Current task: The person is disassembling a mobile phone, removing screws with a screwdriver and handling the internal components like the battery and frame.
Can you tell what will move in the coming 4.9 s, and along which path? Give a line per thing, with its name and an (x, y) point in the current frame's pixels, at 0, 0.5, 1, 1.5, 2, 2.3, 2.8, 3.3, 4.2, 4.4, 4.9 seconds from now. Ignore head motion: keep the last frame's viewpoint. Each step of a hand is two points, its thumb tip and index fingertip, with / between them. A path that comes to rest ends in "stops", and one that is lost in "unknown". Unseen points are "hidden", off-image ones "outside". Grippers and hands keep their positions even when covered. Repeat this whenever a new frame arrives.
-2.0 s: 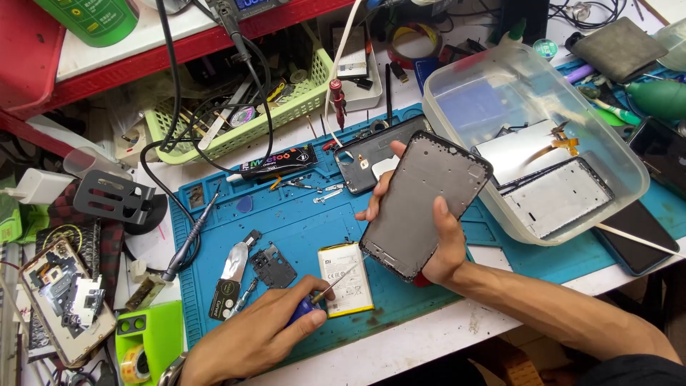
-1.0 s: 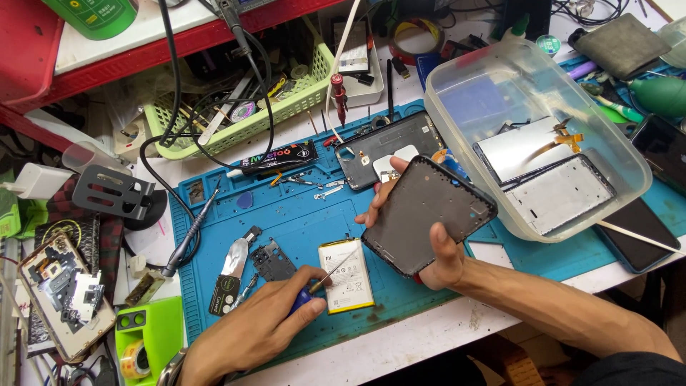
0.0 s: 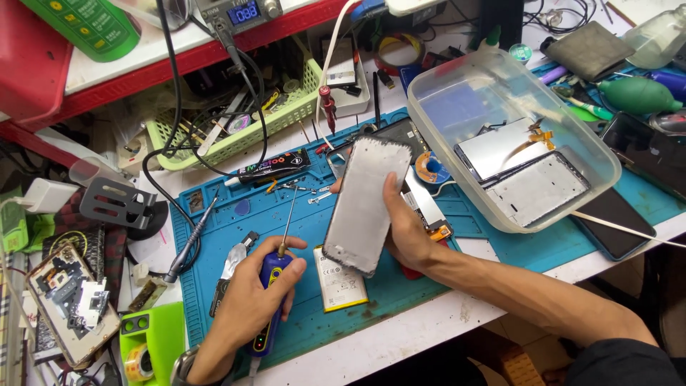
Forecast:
gray phone frame with black rim: (366, 205) (347, 221) (330, 284) (368, 307) (373, 255) (374, 262) (376, 267) stops
blue electric screwdriver tool: (269, 292) (263, 291) (223, 296) (277, 280) (284, 277) (285, 279) (283, 281) (288, 281) stops
left hand: (303, 260)/(307, 251) (296, 258)/(290, 255) (257, 267)/(251, 262) (310, 272)/(305, 252) (301, 275)/(306, 252) (302, 277)/(309, 260) (301, 280)/(308, 263) (304, 279)/(310, 261) (307, 276)/(314, 259) stops
right hand: (392, 174)/(342, 173) (346, 229)/(322, 187) (414, 338)/(336, 320) (345, 270)/(331, 326) (359, 191)/(305, 222) (350, 206)/(305, 232) (346, 210)/(305, 244) stops

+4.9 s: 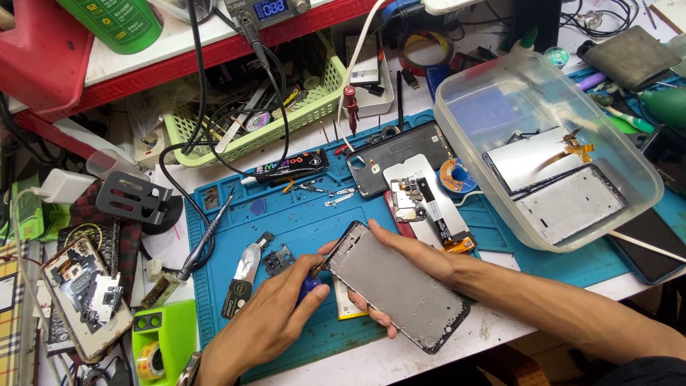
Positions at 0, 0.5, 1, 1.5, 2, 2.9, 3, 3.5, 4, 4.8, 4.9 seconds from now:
left hand: (326, 288)/(330, 267) (328, 287)/(331, 268) (328, 284)/(331, 272) (329, 289)/(334, 268) (328, 286)/(330, 271) (321, 296)/(326, 264) (322, 296)/(327, 262) (321, 296)/(326, 262) (324, 292)/(333, 252) (324, 292)/(330, 253) (323, 292)/(329, 256)
right hand: (371, 218)/(319, 252) (370, 218)/(319, 251) (370, 220)/(322, 247) (369, 221)/(322, 252) (371, 220)/(321, 246) (368, 225)/(361, 295) (366, 224)/(367, 302) (371, 224)/(360, 286) (373, 219)/(355, 278) (368, 221)/(364, 306) (370, 219)/(350, 283)

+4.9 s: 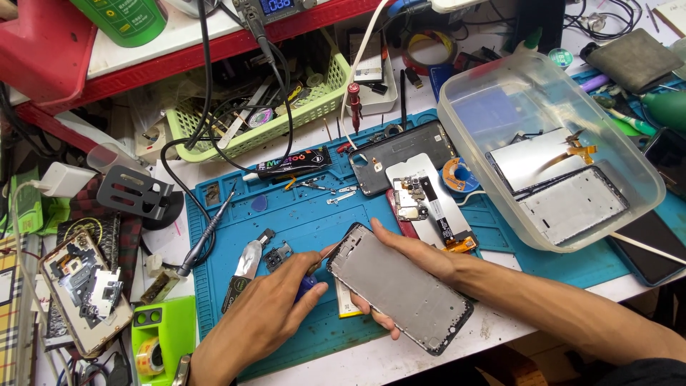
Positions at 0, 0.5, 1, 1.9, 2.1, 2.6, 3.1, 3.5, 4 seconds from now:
gray phone frame with black rim: (400, 288) (399, 289) (399, 288) (398, 287) (397, 287) (395, 279) (395, 280) (396, 279) (394, 273)
left hand: (324, 289)/(330, 253) (326, 290)/(335, 246) (326, 288)/(334, 248) (328, 287)/(336, 246) (324, 286)/(325, 255) (322, 287)/(321, 258) stops
right hand: (372, 217)/(352, 281) (371, 220)/(340, 280) (372, 219)/(327, 258) (371, 216)/(325, 261) (372, 220)/(341, 276) (378, 211)/(323, 242) (378, 211)/(323, 244) (379, 209)/(324, 253) (383, 204)/(325, 231)

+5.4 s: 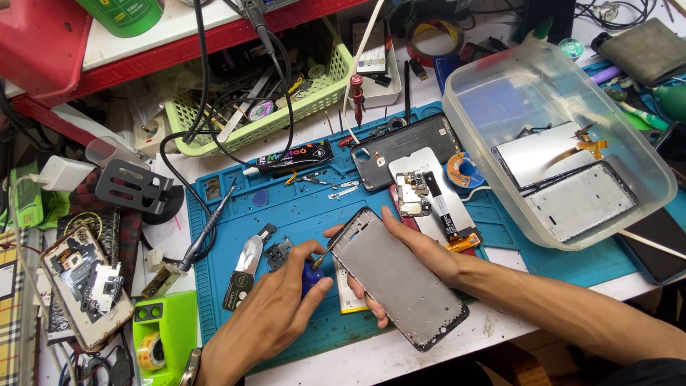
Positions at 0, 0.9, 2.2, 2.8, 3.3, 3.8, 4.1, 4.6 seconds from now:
gray phone frame with black rim: (398, 279) (398, 278) (400, 263) (399, 255) stops
left hand: (329, 284)/(323, 254) (329, 284)/(324, 253) (322, 277)/(318, 249) (316, 276)/(314, 248) stops
right hand: (384, 206)/(325, 236) (386, 203)/(324, 233) (399, 184)/(334, 212) (406, 183)/(341, 202) (403, 185)/(339, 204) (402, 189)/(359, 253) (401, 192)/(361, 265) (401, 186)/(336, 205)

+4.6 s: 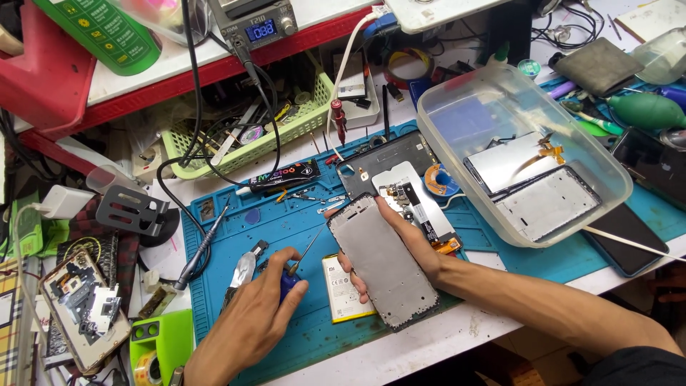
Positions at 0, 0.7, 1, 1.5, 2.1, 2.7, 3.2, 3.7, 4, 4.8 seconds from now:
gray phone frame with black rim: (383, 262) (381, 261) (381, 263) (381, 269) (374, 263) (379, 241) (388, 245) stops
blue electric screwdriver tool: (287, 284) (287, 285) (288, 286) (275, 279) (280, 270) (293, 272) (287, 287) stops
left hand: (304, 285)/(303, 259) (304, 286)/(302, 259) (305, 286)/(304, 257) (294, 279)/(291, 249) (297, 269)/(291, 250) (315, 268)/(303, 241) (311, 279)/(321, 259) (317, 285)/(325, 280) stops
right hand: (379, 195)/(321, 216) (379, 195)/(321, 217) (377, 196)/(320, 219) (375, 199)/(319, 228) (363, 229)/(316, 230) (383, 195)/(342, 181) (372, 201)/(328, 204) (372, 200)/(328, 202) (372, 202)/(329, 205) (370, 215)/(326, 209)

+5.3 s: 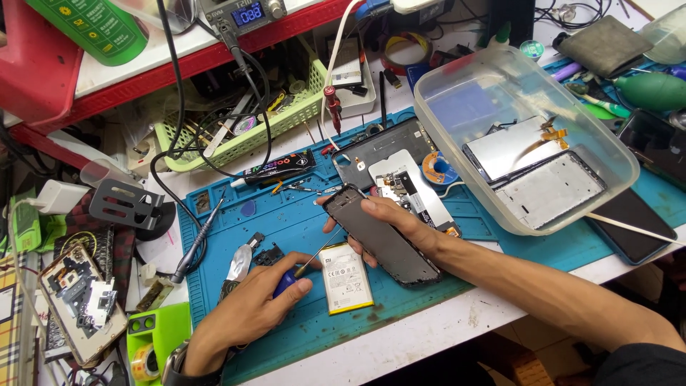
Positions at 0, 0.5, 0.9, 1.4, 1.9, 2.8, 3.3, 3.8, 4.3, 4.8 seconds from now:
right hand: (361, 203)/(320, 200) (362, 197)/(322, 201) (365, 194)/(323, 198) (366, 192)/(329, 229) (370, 184)/(328, 224) (376, 181)/(339, 228) (374, 185)/(342, 230) (372, 184)/(333, 196) (362, 197)/(331, 235) (364, 198)/(330, 233)

